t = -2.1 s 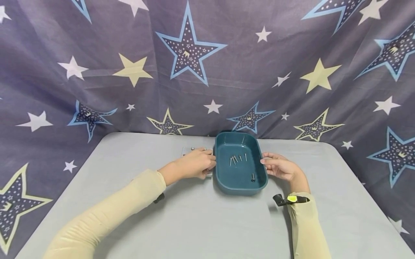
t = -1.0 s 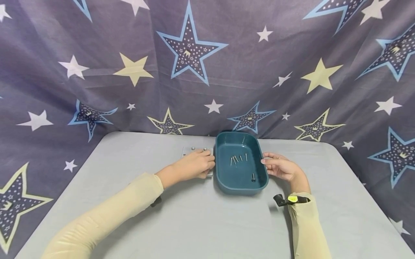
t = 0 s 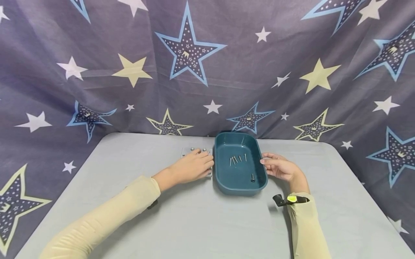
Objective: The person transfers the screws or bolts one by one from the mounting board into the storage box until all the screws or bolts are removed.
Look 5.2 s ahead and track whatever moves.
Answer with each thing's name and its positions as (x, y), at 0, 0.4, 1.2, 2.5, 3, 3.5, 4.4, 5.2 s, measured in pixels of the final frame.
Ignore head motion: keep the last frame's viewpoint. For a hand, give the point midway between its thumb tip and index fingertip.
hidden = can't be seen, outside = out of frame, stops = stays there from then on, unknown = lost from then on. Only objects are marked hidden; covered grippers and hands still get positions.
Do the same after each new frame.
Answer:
long silver screw: hidden hidden hidden hidden hidden hidden (220, 151) (237, 154)
left hand: (207, 167) (207, 165) (207, 166) (205, 164) (204, 164) (205, 165) (216, 146) (231, 150)

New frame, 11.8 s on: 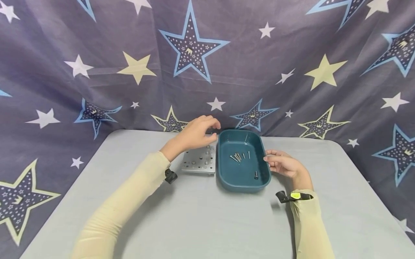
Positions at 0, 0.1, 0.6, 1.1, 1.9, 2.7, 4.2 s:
left hand: (212, 132) (210, 132) (206, 138) (206, 149) (208, 149) (210, 146) (208, 150)

